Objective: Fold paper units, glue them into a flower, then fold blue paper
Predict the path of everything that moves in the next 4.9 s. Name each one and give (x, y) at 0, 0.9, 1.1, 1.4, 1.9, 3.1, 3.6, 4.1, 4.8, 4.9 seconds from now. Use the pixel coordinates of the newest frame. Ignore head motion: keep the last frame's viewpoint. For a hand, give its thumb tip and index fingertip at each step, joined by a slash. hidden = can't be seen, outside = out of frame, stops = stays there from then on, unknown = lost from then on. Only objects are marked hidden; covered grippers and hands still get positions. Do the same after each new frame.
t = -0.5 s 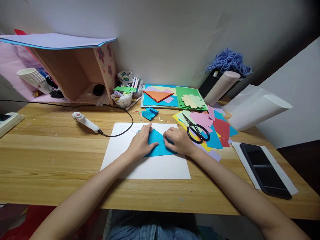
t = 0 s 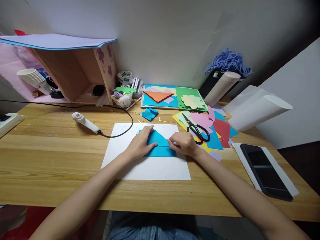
left hand: (157, 144)/(157, 126) (147, 134)/(142, 130) (148, 134)/(142, 129) (148, 134)/(144, 130) (149, 136)/(149, 126) (145, 142)/(157, 133) (144, 142)/(156, 135) (144, 144)/(154, 137) stops
right hand: (169, 141)/(171, 144) (160, 143)/(156, 137) (160, 143)/(156, 137) (161, 143)/(155, 136) (162, 143)/(155, 136) (161, 143)/(156, 136) (162, 142)/(156, 131) stops

